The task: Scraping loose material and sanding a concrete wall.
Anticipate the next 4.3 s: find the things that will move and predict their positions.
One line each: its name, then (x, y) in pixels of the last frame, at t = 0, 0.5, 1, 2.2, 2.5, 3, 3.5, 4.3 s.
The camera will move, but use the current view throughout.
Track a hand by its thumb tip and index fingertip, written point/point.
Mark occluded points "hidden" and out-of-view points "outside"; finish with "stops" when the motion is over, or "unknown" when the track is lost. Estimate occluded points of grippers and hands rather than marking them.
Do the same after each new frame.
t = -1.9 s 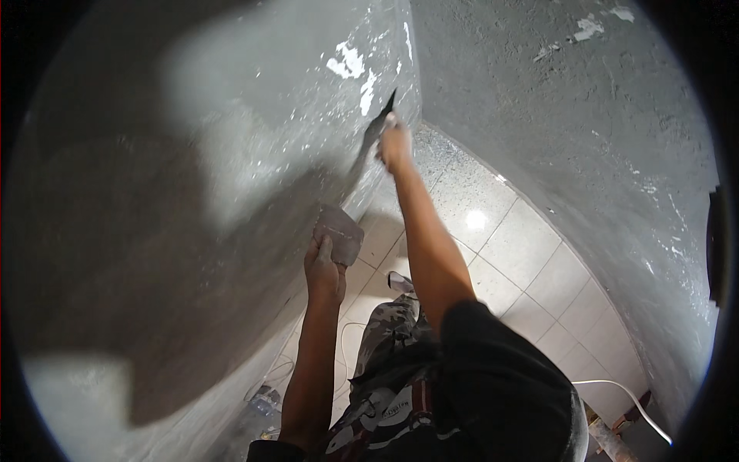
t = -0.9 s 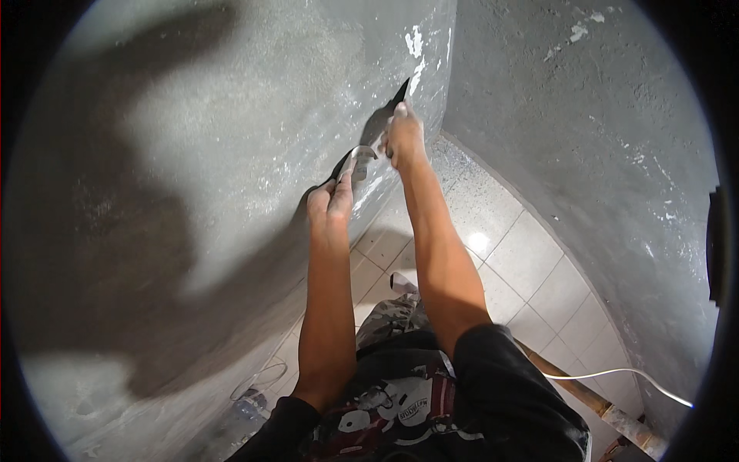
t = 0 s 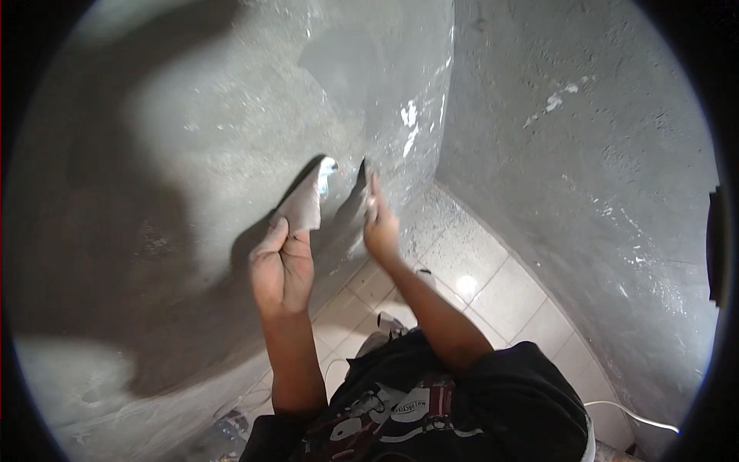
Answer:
metal scraper with yellow handle: (373, 187) (355, 143) (341, 67) hidden outside hidden hidden hidden
folded piece of sandpaper: (306, 201) (285, 190) (285, 187) (293, 188) (286, 191) (288, 184) (298, 188) (292, 193)
left hand: (276, 219)/(281, 203) (248, 211)/(251, 192) (248, 205)/(252, 194) (266, 205)/(273, 180) (257, 207)/(265, 185) (265, 206)/(270, 181) (276, 204)/(279, 184) (264, 215)/(269, 193)
right hand: (372, 203)/(375, 178) (354, 158)/(364, 120) (344, 99)/(344, 45) unknown

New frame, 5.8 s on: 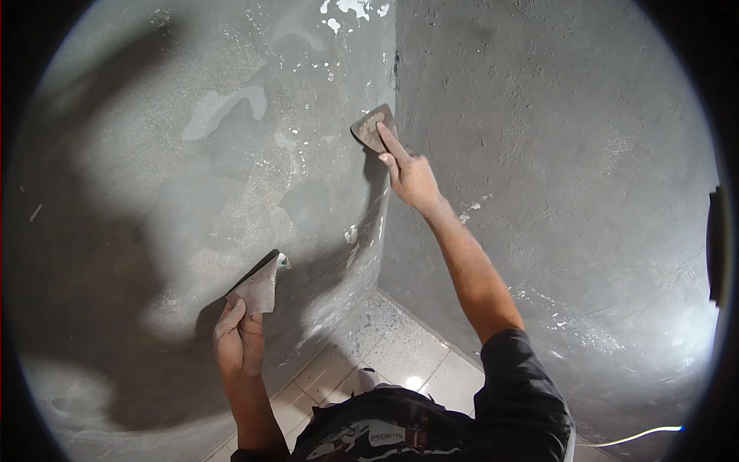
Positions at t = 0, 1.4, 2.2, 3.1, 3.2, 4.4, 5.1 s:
metal scraper with yellow handle: (380, 137) (385, 72) (364, 16) (312, 169) (305, 141) (274, 241) (352, 115)
folded piece of sandpaper: (259, 286) (264, 295) (264, 297) (262, 305) (262, 308) (69, 354) (238, 79)
left hand: (237, 301)/(239, 283) (242, 306)/(248, 291) (243, 306)/(249, 293) (246, 316)/(251, 296) (245, 317)/(250, 298) (129, 373)/(100, 352) (224, 129)/(249, 83)
right hand: (382, 155)/(382, 127) (384, 85)/(389, 56) (362, 33)/(365, 9) (317, 180)/(316, 142) (310, 155)/(309, 113) (280, 241)/(290, 208) (339, 132)/(356, 103)

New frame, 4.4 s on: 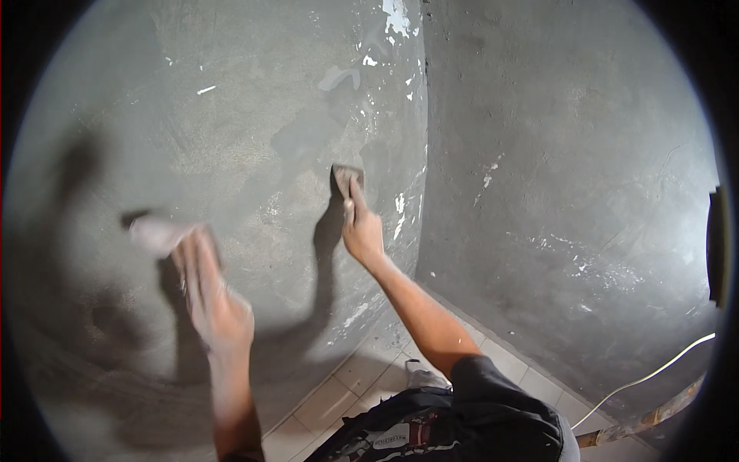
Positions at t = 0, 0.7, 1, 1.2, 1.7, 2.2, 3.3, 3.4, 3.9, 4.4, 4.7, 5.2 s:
metal scraper with yellow handle: (351, 191) (404, 102) (392, 132) (390, 168) (392, 184) (399, 163) (370, 215) (388, 161) (371, 166) (367, 157) (381, 48) outside
folded piece of sandpaper: (159, 234) (339, 67) (363, 27) (372, 75) (374, 83) (384, 71) (290, 52) (328, 84) (313, 62) (312, 120) (312, 132) (294, 223)
left hand: (223, 265)/(206, 230) (329, 98)/(346, 71) (365, 61)/(378, 39) (368, 100)/(381, 80) (373, 104)/(386, 83) (382, 102)/(391, 83) (301, 74)/(317, 48) (323, 103)/(336, 78) (311, 93)/(327, 66) (294, 136)/(301, 101) (301, 168)/(312, 131) (302, 247)/(302, 222)
right hand: (357, 189)/(363, 166) (397, 113)/(406, 95) (388, 144)/(398, 119) (384, 174)/(393, 147) (387, 189)/(393, 164) (395, 175)/(400, 155) (367, 219)/(375, 195) (384, 170)/(393, 147) (368, 175)/(374, 151) (366, 161)/(370, 133) (377, 67)/(382, 44) (388, 13)/outside

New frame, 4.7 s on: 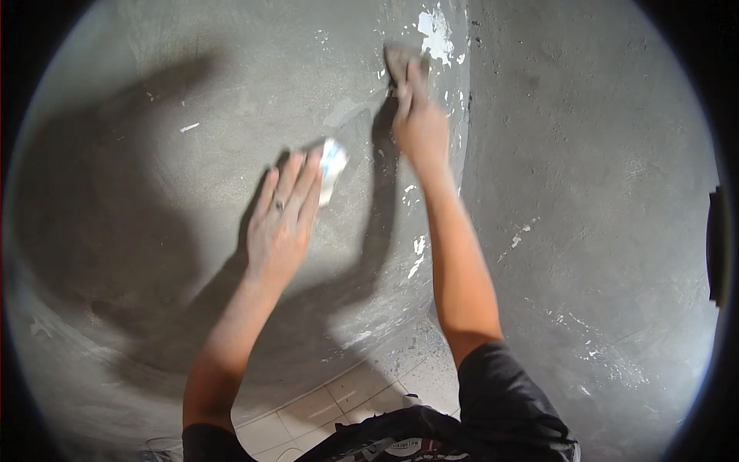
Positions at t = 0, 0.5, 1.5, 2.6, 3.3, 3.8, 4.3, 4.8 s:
metal scraper with yellow handle: (409, 75) (431, 14) outside (317, 165) (210, 60) (206, 144) (185, 136) (197, 135)
folded piece of sandpaper: (314, 169) (291, 255) (276, 247) (271, 253) (185, 275) (145, 257) (139, 253) (122, 217)
left hand: (298, 205)/(313, 169) (295, 280)/(298, 256) (283, 274)/(285, 248) (278, 282)/(276, 253) (193, 307)/(179, 281) (155, 291)/(136, 262) (156, 287)/(131, 261) (136, 245)/(114, 215)
right hand: (402, 97)/(412, 70) (421, 33)/(430, 12) outside (324, 171)/(323, 124) (224, 99)/(204, 54) (227, 167)/(197, 129) (223, 165)/(185, 141) (223, 169)/(200, 134)

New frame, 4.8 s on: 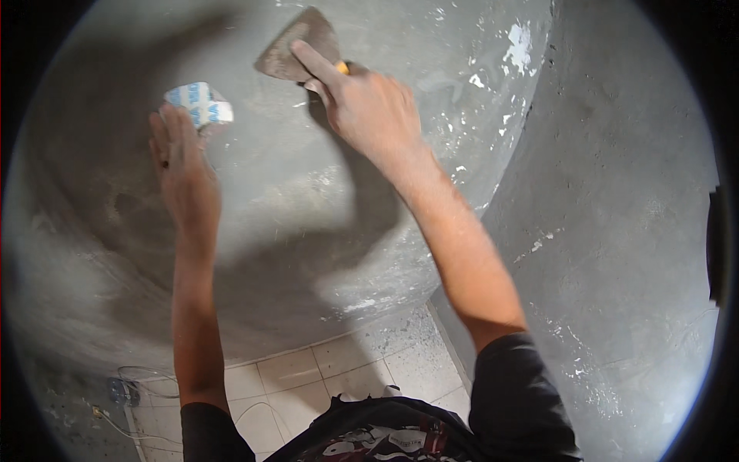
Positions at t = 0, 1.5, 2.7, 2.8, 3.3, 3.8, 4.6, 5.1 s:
metal scraper with yellow handle: (311, 57) (454, 135) (481, 135) (480, 116) (465, 155) (447, 205) (402, 320) (393, 332)
folded piece of sandpaper: (196, 111) (393, 65) (434, 54) (428, 50) (422, 97) (272, 387) (300, 381) (386, 342)
left hand: (200, 143)/(190, 105) (409, 104)/(423, 73) (442, 80)/(455, 57) (437, 77)/(453, 54) (424, 139)/(442, 111) (285, 390)/(282, 380) (307, 377)/(307, 367) (386, 344)/(394, 346)
right hand: (324, 94)/(313, 57) (447, 147)/(463, 120) (475, 138)/(487, 111) (477, 119)/(489, 94) (455, 170)/(468, 145) (441, 225)/(452, 204) (399, 324)/(405, 309) (391, 350)/(411, 319)

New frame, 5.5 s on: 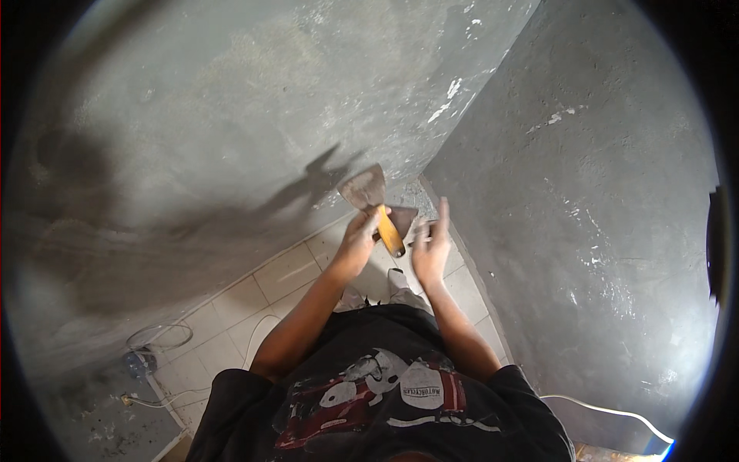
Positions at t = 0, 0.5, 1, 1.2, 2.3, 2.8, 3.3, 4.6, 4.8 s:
metal scraper with yellow handle: (375, 206) (361, 203) (286, 161) (278, 64) outside hidden hidden hidden hidden
folded piece of sandpaper: (397, 221) (393, 201) (442, 138) (514, 25) outside hidden hidden outside outside
left hand: (378, 214)/(389, 214) (358, 216)/(371, 211) (287, 183)/(278, 163) (269, 99)/(226, 39) outside unknown
right hand: (415, 225)/(435, 201) (402, 197)/(386, 191) (463, 131)/(452, 122) (509, 31)/(519, 15) outside unknown

